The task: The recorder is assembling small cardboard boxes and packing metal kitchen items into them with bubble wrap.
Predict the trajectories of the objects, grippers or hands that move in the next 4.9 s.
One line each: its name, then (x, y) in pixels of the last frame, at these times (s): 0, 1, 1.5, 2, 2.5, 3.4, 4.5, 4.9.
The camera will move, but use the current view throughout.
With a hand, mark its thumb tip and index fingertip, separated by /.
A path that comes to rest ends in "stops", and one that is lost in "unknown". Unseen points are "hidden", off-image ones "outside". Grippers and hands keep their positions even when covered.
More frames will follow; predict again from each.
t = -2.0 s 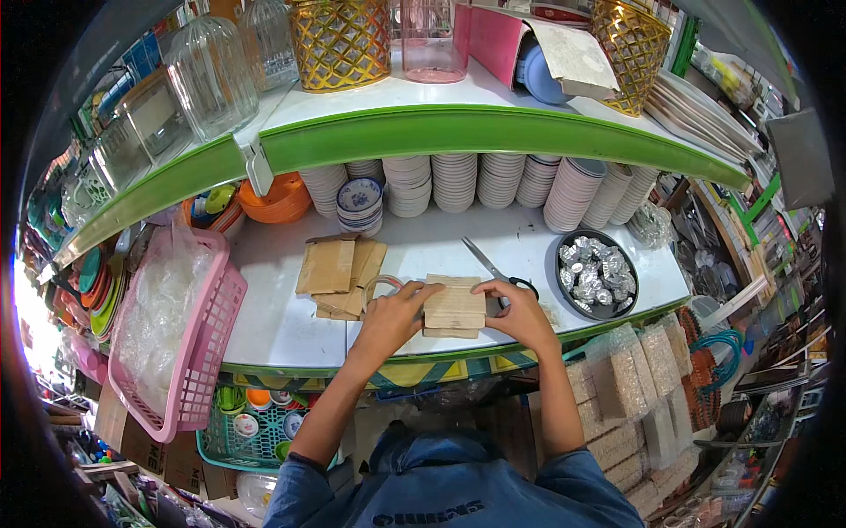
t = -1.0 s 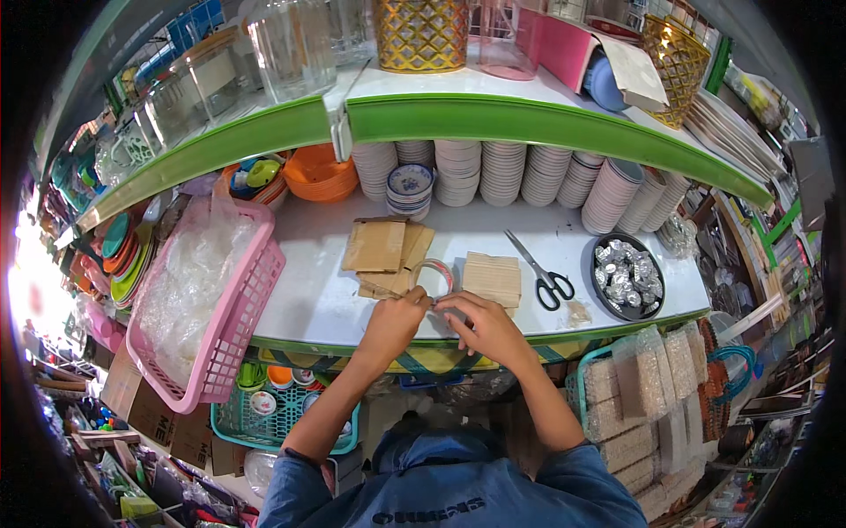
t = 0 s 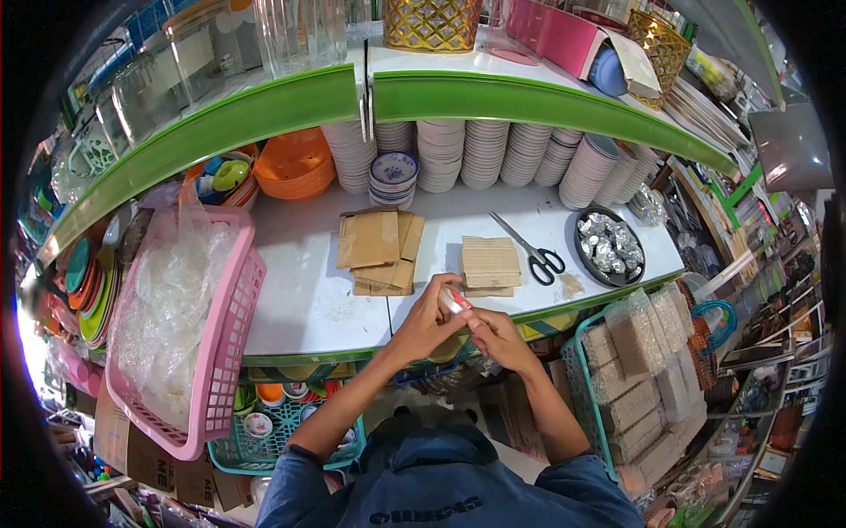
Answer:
left hand: (466, 312)/(458, 281) (460, 288)/(450, 265) (456, 287)/(446, 265) (447, 273)/(447, 261) (449, 279)/(446, 272) (454, 286)/(450, 275) (466, 293)/(453, 265) (468, 295)/(454, 261)
right hand: (466, 319)/(468, 335) (472, 310)/(465, 315) (470, 312)/(463, 315) (467, 317)/(466, 322) (468, 315)/(459, 317) (467, 318)/(462, 324) stops

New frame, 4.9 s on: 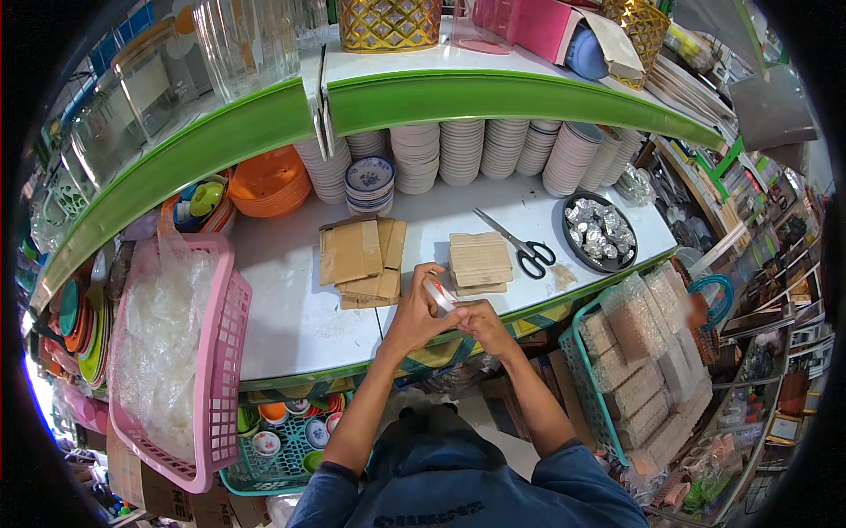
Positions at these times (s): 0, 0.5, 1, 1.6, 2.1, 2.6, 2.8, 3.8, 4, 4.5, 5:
left hand: (457, 298)/(440, 265) (455, 302)/(438, 267) (454, 306)/(431, 269) (443, 293)/(429, 273) (440, 288)/(428, 270) (437, 292)/(429, 274) (444, 293)/(434, 273) (446, 301)/(436, 284) (444, 302)/(435, 284) (449, 301)/(432, 277) (449, 299)/(433, 267)
right hand: (463, 319)/(460, 330) (455, 321)/(449, 327) (453, 319)/(443, 324) (454, 317)/(452, 325) (457, 318)/(446, 325) (462, 315)/(461, 327) (463, 314)/(455, 324) stops

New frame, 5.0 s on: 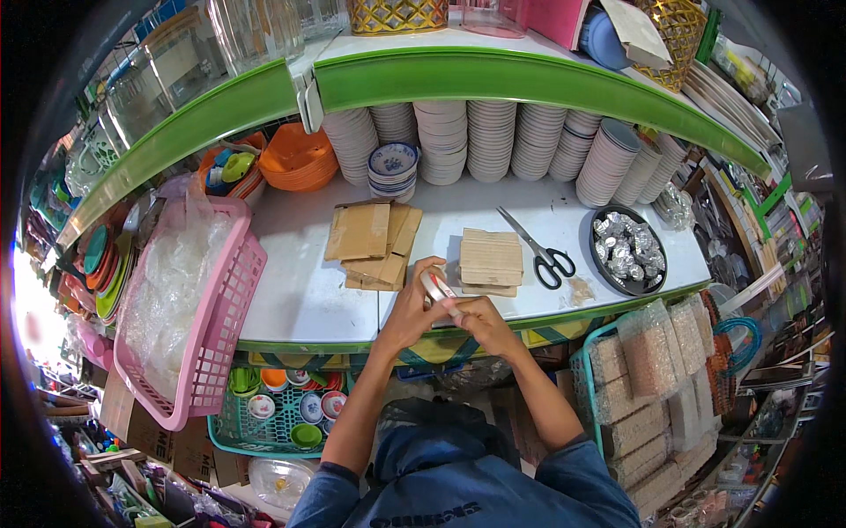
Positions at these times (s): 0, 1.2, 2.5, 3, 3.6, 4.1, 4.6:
roll of clear tape: (440, 292) (445, 290) (442, 289) (443, 290) (442, 293) (446, 303) (451, 307)
left hand: (453, 295)/(443, 260) (445, 283)/(442, 264) (446, 288)/(435, 268) (448, 290)/(437, 269) (447, 289)/(433, 272) (437, 277)/(437, 282) (450, 279)/(446, 287)
right hand: (459, 318)/(453, 322) (462, 316)/(450, 322) (459, 308)/(470, 326) (459, 311)/(466, 327) (459, 313)/(466, 327) (460, 320)/(457, 297) (465, 318)/(468, 312)

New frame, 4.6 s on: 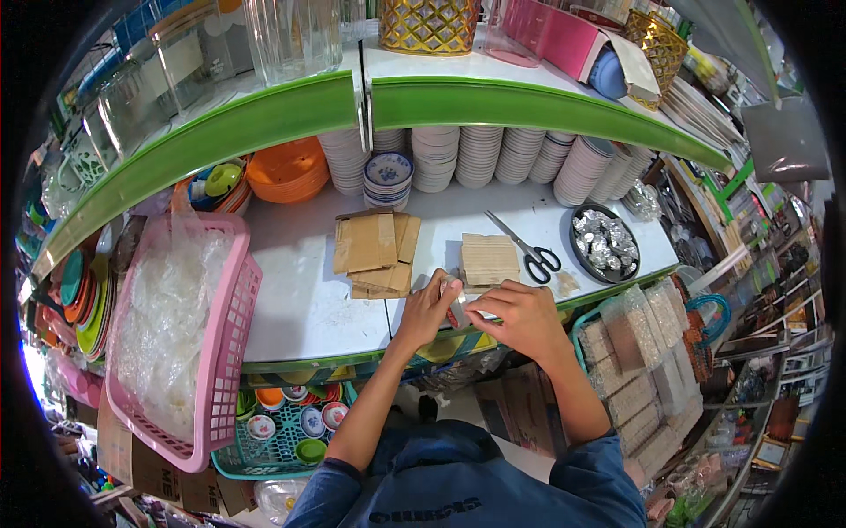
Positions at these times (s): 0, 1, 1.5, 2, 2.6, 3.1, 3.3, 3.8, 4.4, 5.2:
roll of clear tape: (457, 308) (496, 337) (487, 325) (488, 319) (487, 319) (485, 320) (485, 320) (475, 321) (473, 332) (479, 332)
left hand: (453, 281)/(446, 289) (498, 339)/(501, 343) (491, 301)/(499, 310) (488, 304)/(483, 303) (490, 298)/(484, 291) (485, 298)/(486, 291) (484, 296)/(487, 291) (482, 295)/(487, 290) (477, 302)/(475, 287) (484, 307)/(482, 291)
right hand: (476, 317)/(478, 311) (503, 310)/(505, 303) (495, 285)/(497, 277) (494, 284)/(495, 277) (494, 282)/(494, 275) (492, 277)/(492, 266) (500, 281)/(493, 267) (497, 290)/(481, 278) (493, 286)/(481, 277) (530, 269)/(534, 247)

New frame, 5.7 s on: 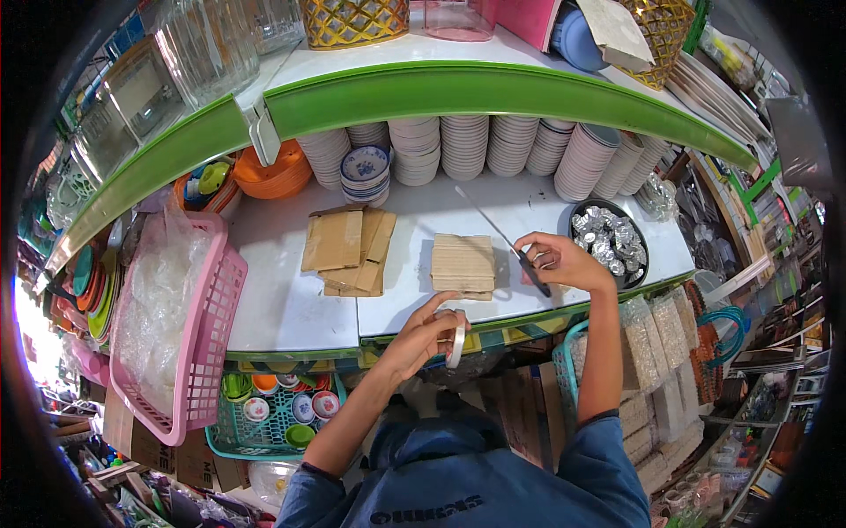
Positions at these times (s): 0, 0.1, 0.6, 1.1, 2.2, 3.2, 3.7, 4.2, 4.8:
small cardboard box: (463, 265) (463, 265) (463, 265) (463, 265) (463, 265) (487, 274) (525, 261) (534, 263) (520, 258)
roll of clear tape: (455, 339) (454, 339) (457, 342) (457, 342) (400, 304) stops
black-handled scissors: (516, 251) (523, 256) (535, 297) (516, 306) (518, 252) (512, 233) stops
left hand: (458, 317)/(462, 297) (458, 316)/(462, 297) (459, 318)/(462, 298) (456, 320)/(458, 298) (430, 312)/(420, 283) (434, 293)/(432, 254) (470, 275)/(458, 257) (495, 297)/(473, 248) (478, 275)/(469, 249)
right hand: (525, 281)/(515, 256) (530, 293)/(518, 267) (555, 319)/(553, 313) (530, 327)/(530, 323) (506, 275)/(520, 266) (501, 291)/(485, 251) (516, 265)/(509, 234) (518, 260)/(509, 237) (523, 249)/(506, 243)

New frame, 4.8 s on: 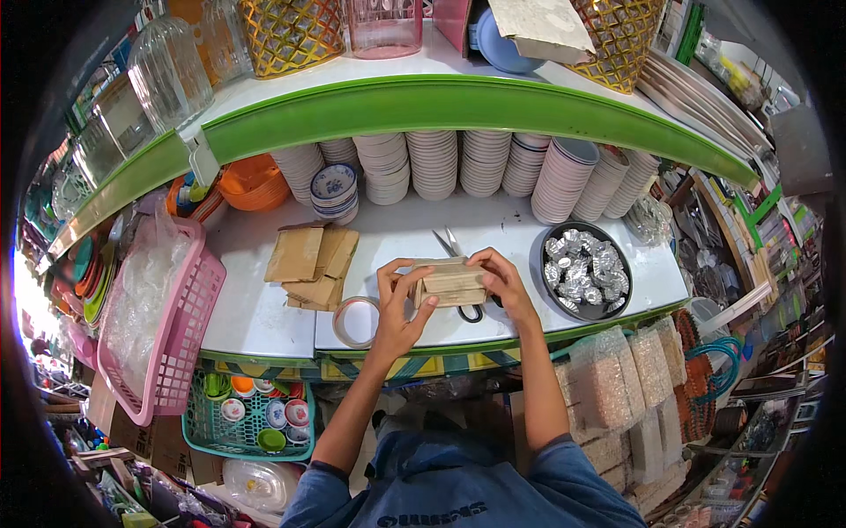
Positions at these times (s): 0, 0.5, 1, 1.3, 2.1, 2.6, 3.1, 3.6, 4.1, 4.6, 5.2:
small cardboard box: (451, 282) (448, 284) (447, 283) (451, 281) (451, 281) (456, 277) (509, 329) (520, 367) (550, 327) (553, 280) (544, 277)
left hand: (435, 298)/(428, 270) (431, 294)/(426, 267) (430, 292)/(425, 266) (434, 294)/(429, 268) (435, 293)/(430, 268) (443, 300)/(439, 274) (474, 330)/(480, 295) (498, 329)/(531, 316) (538, 284)/(568, 294) (541, 247)/(567, 263) (530, 245)/(556, 260)
right hand: (485, 273)/(472, 266) (468, 289)/(468, 269) (465, 288)/(467, 268) (451, 294)/(466, 263) (448, 289)/(467, 265) (478, 281)/(490, 257) (513, 358)/(533, 327) (485, 390)/(530, 382) (512, 359)/(551, 339) (608, 283)/(613, 275) (598, 267)/(600, 257)

